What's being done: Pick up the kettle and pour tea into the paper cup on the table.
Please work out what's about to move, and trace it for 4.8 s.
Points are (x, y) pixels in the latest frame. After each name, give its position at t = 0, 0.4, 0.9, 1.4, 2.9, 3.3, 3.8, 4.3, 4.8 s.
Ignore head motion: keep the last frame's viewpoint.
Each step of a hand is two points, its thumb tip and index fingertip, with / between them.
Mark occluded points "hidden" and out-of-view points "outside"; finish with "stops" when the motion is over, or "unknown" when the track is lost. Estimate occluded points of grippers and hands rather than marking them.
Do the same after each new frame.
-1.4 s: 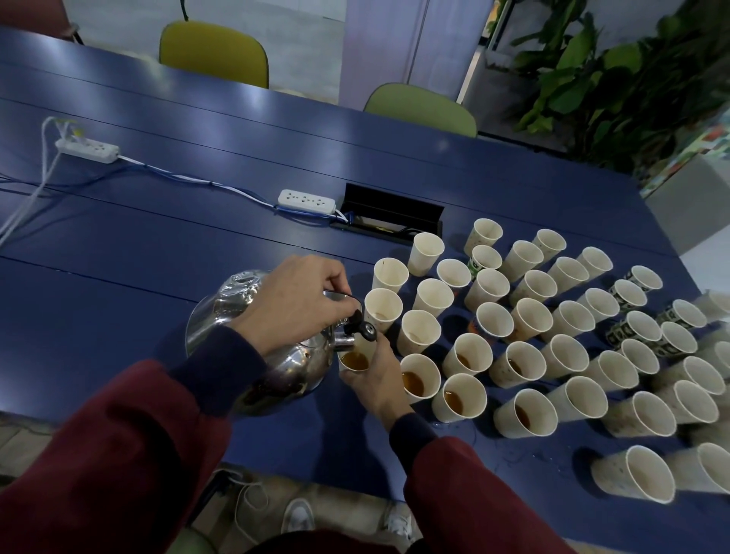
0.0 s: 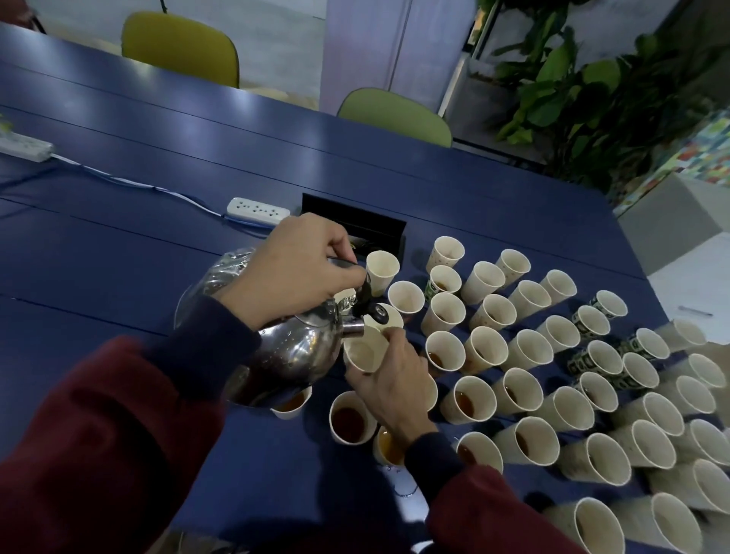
stainless steel kettle: (271, 334) (286, 323) (277, 319) (279, 320) (253, 318) (218, 298) (213, 279) (214, 279) (206, 274)
white paper cup: (343, 299) hidden hidden hidden (325, 335) (314, 331) (312, 325) (313, 328) (307, 330)
left hand: (359, 271)/(353, 272) (383, 283)/(375, 284) (381, 280)/(368, 280) (376, 287)/(368, 288) (312, 247)/(302, 249) (299, 249)/(287, 248) (307, 256)/(297, 255) (310, 259)/(301, 260) (309, 262)/(298, 259)
right hand: (351, 357)/(380, 339) (350, 355)/(380, 324) (347, 354)/(377, 329) (347, 357)/(377, 334) (309, 349)/(342, 319) (303, 344)/(330, 323) (299, 330)/(321, 315) (299, 334)/(322, 319) (295, 338)/(324, 317)

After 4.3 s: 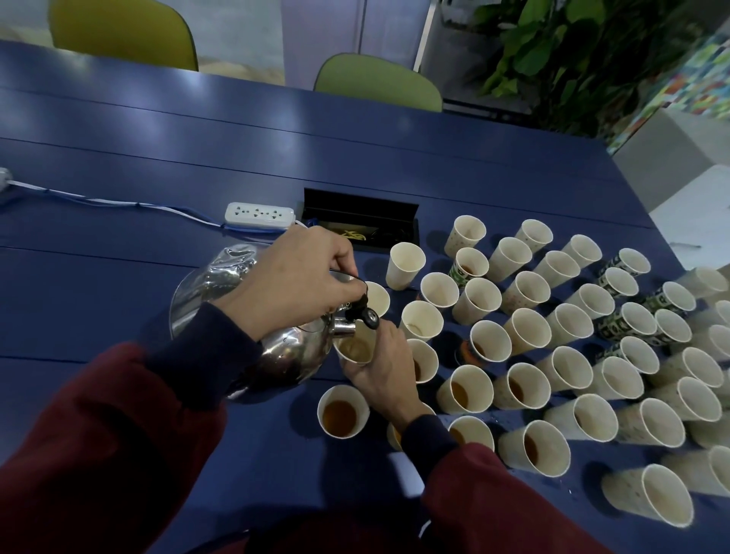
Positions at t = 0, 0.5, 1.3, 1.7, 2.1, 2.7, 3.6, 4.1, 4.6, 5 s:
stainless steel kettle: (262, 326) (253, 323) (252, 335) (270, 333) (323, 328) (362, 314) (381, 286) (388, 268) (389, 270) (384, 293)
white paper cup: (356, 343) (350, 346) (340, 351) (347, 354) stops
white paper cup: (421, 321) (421, 321) (421, 321) (421, 321) (418, 319) (421, 313) (450, 313) (450, 307) (456, 306) (472, 306)
left hand: (362, 284)/(354, 287) (363, 287)/(354, 288) (342, 281)/(332, 282) (347, 262)/(334, 264) (391, 247)/(379, 252) (446, 244)/(439, 250) (494, 257)/(483, 257) (500, 246)/(492, 248) (495, 245)/(484, 244) (456, 223)/(446, 227)
right hand: (341, 350)/(361, 330) (338, 356)/(362, 328) (331, 359)/(356, 330) (344, 350)/(374, 324) (399, 323)/(443, 313) (398, 324)/(428, 297) (422, 318)/(450, 291) (421, 314)/(447, 285) (426, 313)/(452, 285) (439, 312)/(469, 289)

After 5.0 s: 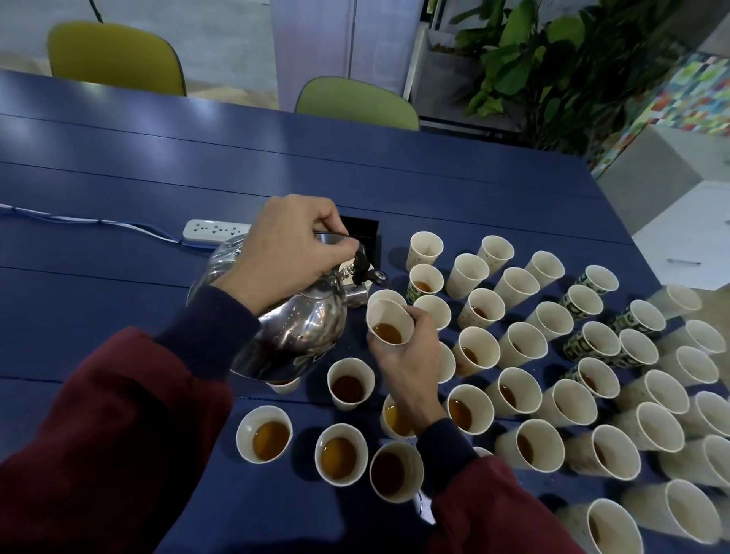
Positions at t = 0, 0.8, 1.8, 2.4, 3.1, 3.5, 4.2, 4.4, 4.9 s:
stainless steel kettle: (277, 311) (239, 314) (220, 278) (223, 266) (220, 272) (230, 283) (271, 286) (283, 287) (289, 269)
white paper cup: (389, 324) (381, 346) stops
white paper cup: (312, 321) (312, 321) (314, 317) (315, 310) (320, 315) (320, 319) (327, 325) stops
left hand: (356, 240)/(343, 244) (302, 239)/(292, 241) (296, 238)/(297, 242) (317, 246)/(317, 248) (314, 250)/(312, 252) (299, 240)/(296, 242) (332, 221)/(330, 224) (351, 225)/(349, 228) (377, 227)/(377, 233)
right hand: (368, 330)/(402, 306) (364, 348)/(397, 325) (298, 320)/(312, 297) (297, 318)/(315, 288) (301, 323)/(318, 293) (306, 333)/(322, 299) (373, 317)/(403, 287) (372, 314)/(397, 293) (366, 310)/(382, 278)

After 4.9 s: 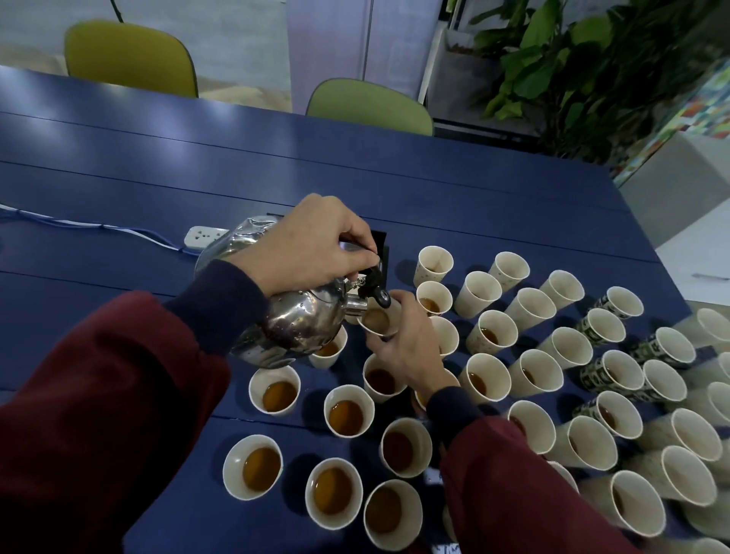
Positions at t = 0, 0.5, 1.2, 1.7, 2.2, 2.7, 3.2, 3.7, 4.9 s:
stainless steel kettle: (281, 297) (268, 272) (282, 266) (282, 283) (267, 284) (258, 285) (243, 256) (171, 303) (80, 245)
white paper cup: (380, 316) (363, 318) (365, 318) (377, 312) (384, 323) stops
white paper cup: (354, 297) (354, 297) (354, 297) (354, 297) (354, 297) (355, 289) (328, 287) (295, 370) (235, 376)
left hand: (378, 253)/(379, 260) (386, 263)/(387, 265) (400, 265)/(401, 267) (370, 235)/(368, 237) (320, 203)/(318, 208) (313, 213)/(313, 216) (331, 226)/(316, 219) (332, 298)/(316, 288) (303, 288)/(293, 285)
right hand: (367, 333)/(385, 299) (345, 332)/(364, 293) (348, 333)/(372, 298) (358, 326)/(385, 298) (370, 338)/(397, 298) (347, 309)/(368, 275) (323, 308)/(336, 275) (296, 368)/(318, 325) (266, 374)/(282, 338)

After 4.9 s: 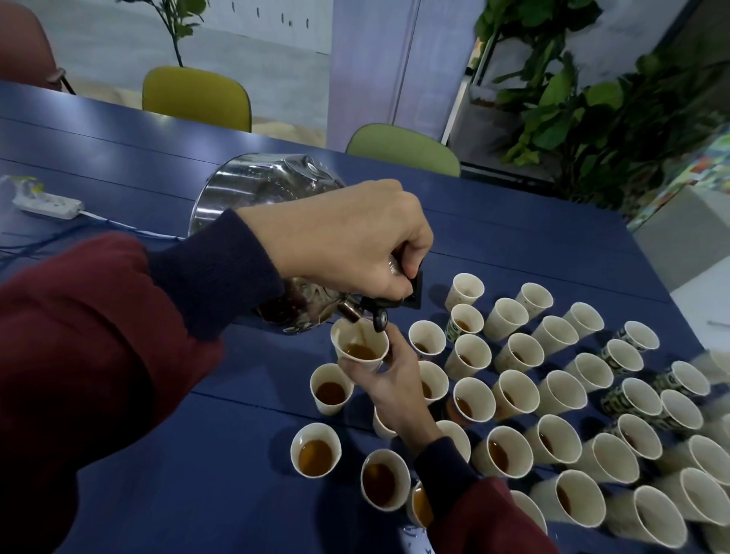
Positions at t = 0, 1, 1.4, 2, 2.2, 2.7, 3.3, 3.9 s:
stainless steel kettle: (274, 242) (301, 195) (313, 217) (290, 260) (279, 269) (309, 319) (514, 397) (717, 485)
white paper cup: (360, 343) (368, 300) (379, 286) (372, 303) (373, 305) hidden hidden hidden
left hand: (414, 283)/(408, 280) (408, 240)/(402, 235) (383, 194)/(371, 189) (326, 214)/(318, 218) (322, 220)/(314, 228) (388, 246)/(368, 264) (596, 335)/(576, 348) outside
right hand: (346, 361)/(359, 333) (354, 311)/(366, 291) (364, 295)/(380, 274) (363, 311)/(384, 296) (362, 319)/(389, 299) (387, 306)/(423, 272) (546, 360)/(551, 358) outside/(706, 405)

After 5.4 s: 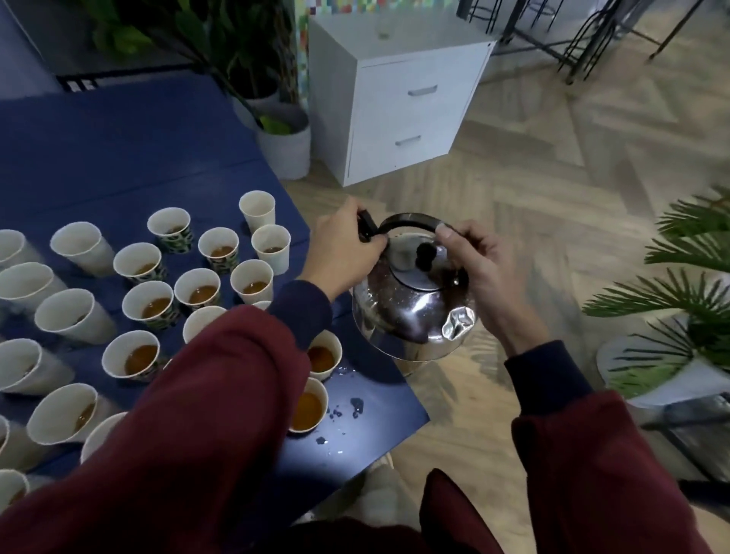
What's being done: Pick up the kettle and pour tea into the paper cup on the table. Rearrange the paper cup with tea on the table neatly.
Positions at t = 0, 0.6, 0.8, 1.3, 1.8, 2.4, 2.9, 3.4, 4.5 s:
stainless steel kettle: (413, 295) (415, 269) (406, 270) (396, 270) (392, 273) (382, 281) stops
white paper cup: (321, 355) hidden hidden hidden hidden (319, 352) (321, 353) (338, 357) (339, 356)
white paper cup: (303, 406) (303, 406) (303, 406) (303, 406) (303, 406) (303, 406) (308, 402) (311, 398) (264, 374)
white paper cup: (252, 282) (252, 282) (252, 282) (252, 282) (252, 282) (252, 282) (252, 282) (252, 282) (265, 252)
left hand: (383, 235)/(371, 221) (395, 247)/(376, 251) (388, 265)/(376, 269) (384, 272)/(376, 271) (370, 280)/(361, 281) (295, 339)/(287, 329) (332, 389)/(297, 371) (329, 408)/(307, 370) (285, 256)/(258, 233)
right hand: (437, 230)/(441, 248) (415, 243)/(423, 252) (406, 246)/(412, 255) (406, 262)/(409, 265) (392, 267)/(399, 251) (310, 349)/(332, 319) (313, 364)/(328, 334) (325, 369)/(343, 334) (309, 323)/(307, 292)

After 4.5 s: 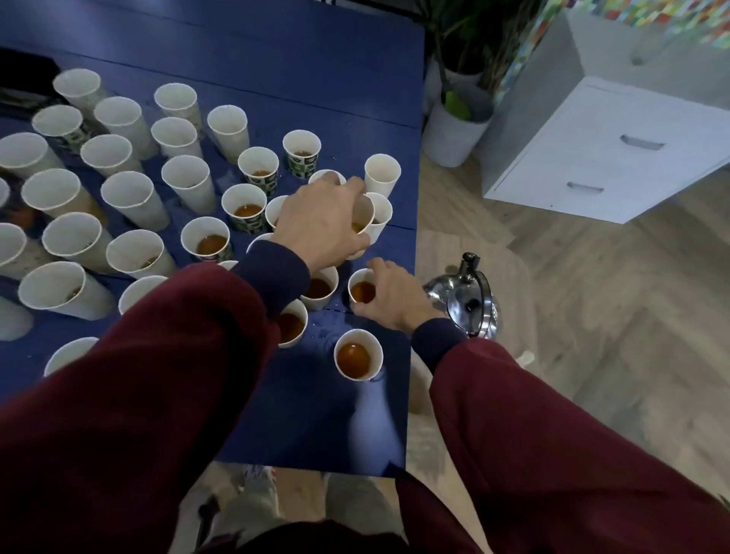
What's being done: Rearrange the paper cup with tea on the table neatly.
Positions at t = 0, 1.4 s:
white paper cup: (378, 215) (373, 239)
white paper cup: (357, 217) (335, 244)
green patterned paper cup: (326, 180) (340, 197)
left hand: (365, 233)/(356, 196) (352, 205)/(341, 166)
right hand: (352, 307)/(370, 277) (367, 243)/(379, 210)

